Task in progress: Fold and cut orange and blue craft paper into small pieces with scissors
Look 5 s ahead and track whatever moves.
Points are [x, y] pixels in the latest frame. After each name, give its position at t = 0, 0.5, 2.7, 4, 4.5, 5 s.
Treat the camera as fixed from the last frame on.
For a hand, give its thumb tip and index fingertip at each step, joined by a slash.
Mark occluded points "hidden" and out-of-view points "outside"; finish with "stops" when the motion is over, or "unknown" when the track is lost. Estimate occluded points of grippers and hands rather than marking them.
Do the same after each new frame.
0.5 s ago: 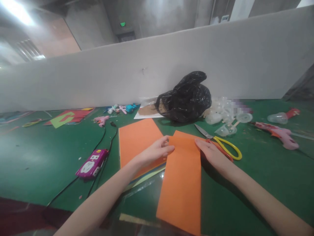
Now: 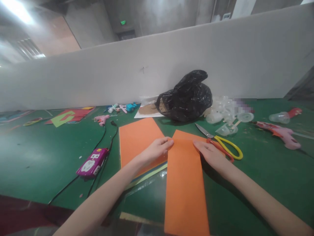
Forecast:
folded orange paper sheet: [185, 182] [185, 182] [178, 182] [176, 180] [177, 181] [179, 187]
left hand: [176, 142]/[173, 149] [176, 143]/[176, 150] [175, 142]/[172, 151] [175, 140]/[172, 152] [173, 139]/[170, 148] [200, 149]/[195, 153]

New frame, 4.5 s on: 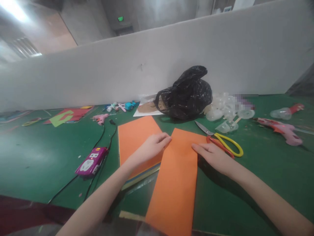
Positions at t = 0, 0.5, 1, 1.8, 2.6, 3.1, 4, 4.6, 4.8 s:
folded orange paper sheet: [176, 180] [178, 185] [194, 183] [177, 143] [170, 135] [176, 132] [168, 154] [185, 145] [193, 143]
left hand: [171, 137]/[169, 146] [200, 147]/[194, 151] [196, 132]/[190, 137] [172, 112]/[167, 116] [161, 107]/[156, 111] [162, 107]/[158, 110] [185, 146]/[179, 142] [198, 165]/[194, 137] [185, 142]/[185, 146]
right hand: [190, 144]/[203, 155] [189, 151]/[194, 162] [192, 143]/[206, 154] [194, 145]/[198, 155] [197, 140]/[200, 150] [195, 143]/[195, 151] [190, 167]/[200, 171] [196, 146]/[200, 156] [202, 140]/[202, 148]

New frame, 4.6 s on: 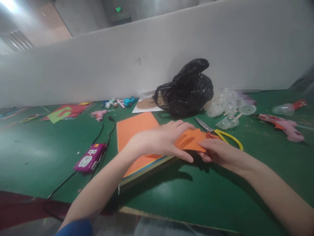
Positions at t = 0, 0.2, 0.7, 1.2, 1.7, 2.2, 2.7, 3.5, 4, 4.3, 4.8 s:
folded orange paper sheet: [184, 142] [192, 139] [169, 145] [174, 161] [173, 161] [171, 163] [173, 162] [165, 144] [167, 141] [167, 141] [172, 141]
left hand: [197, 162]/[194, 133] [184, 138]/[184, 142] [181, 126]/[182, 134] [190, 142]/[182, 146] [191, 141]/[183, 146] [190, 141]/[182, 147] [190, 141]/[182, 146] [179, 123]/[175, 128] [178, 120]/[176, 125] stops
right hand: [195, 143]/[200, 152] [202, 136]/[201, 144] [213, 131]/[196, 132] [191, 139]/[204, 149] [191, 138]/[204, 150] [192, 139]/[201, 151] [191, 139]/[202, 150] [189, 146]/[192, 154] [189, 140]/[195, 151] [190, 139]/[197, 152] [197, 130]/[201, 145]

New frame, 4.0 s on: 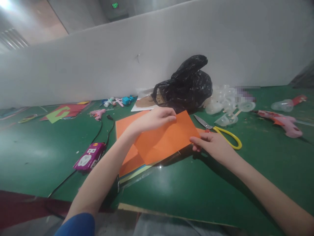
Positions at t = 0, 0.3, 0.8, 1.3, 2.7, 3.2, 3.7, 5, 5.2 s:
folded orange paper sheet: [166, 139] [165, 139] [170, 139] [183, 153] [183, 153] [166, 118] [169, 119] [185, 117] [184, 118]
left hand: [176, 118]/[174, 123] [175, 117]/[173, 122] [176, 116]/[173, 121] [176, 122]/[174, 115] [178, 115]/[174, 125] [141, 83]/[141, 95] [145, 85]/[144, 93] [163, 109]/[166, 112] [163, 108]/[165, 113]
right hand: [187, 138]/[194, 149] [189, 136]/[195, 149] [195, 127]/[200, 142] [202, 123]/[204, 134] [181, 123]/[188, 135] [207, 132]/[211, 141] [200, 116]/[197, 118] [196, 128]/[197, 132] [196, 130]/[203, 138]

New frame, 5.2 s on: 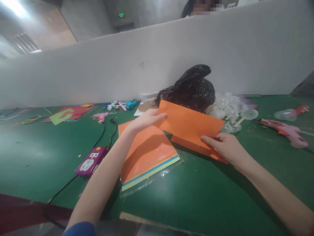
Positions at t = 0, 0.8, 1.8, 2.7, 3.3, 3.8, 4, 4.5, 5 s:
folded orange paper sheet: [189, 125] [185, 129] [189, 149] [170, 126] [179, 131] [178, 133] [176, 132] [180, 128] [189, 137]
left hand: [168, 115]/[170, 119] [169, 114]/[168, 121] [174, 125]/[172, 132] [156, 115]/[146, 120] [166, 126]/[161, 128] [167, 126]/[154, 126] [166, 129]/[158, 134] [194, 150]/[191, 137] [197, 151]/[194, 137]
right hand: [200, 137]/[207, 146] [210, 129]/[211, 120] [198, 143]/[211, 155] [202, 142]/[196, 142] [190, 153]/[192, 137] [194, 156]/[190, 143] [199, 150]/[191, 146] [193, 148]/[200, 155] [194, 152]/[193, 154]

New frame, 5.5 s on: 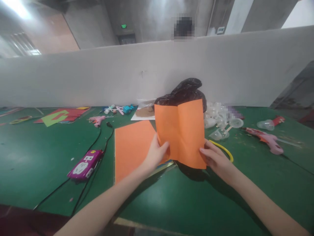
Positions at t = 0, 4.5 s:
folded orange paper sheet: [181, 134] [166, 111]
left hand: [169, 143]/[168, 134] [157, 129]/[156, 127]

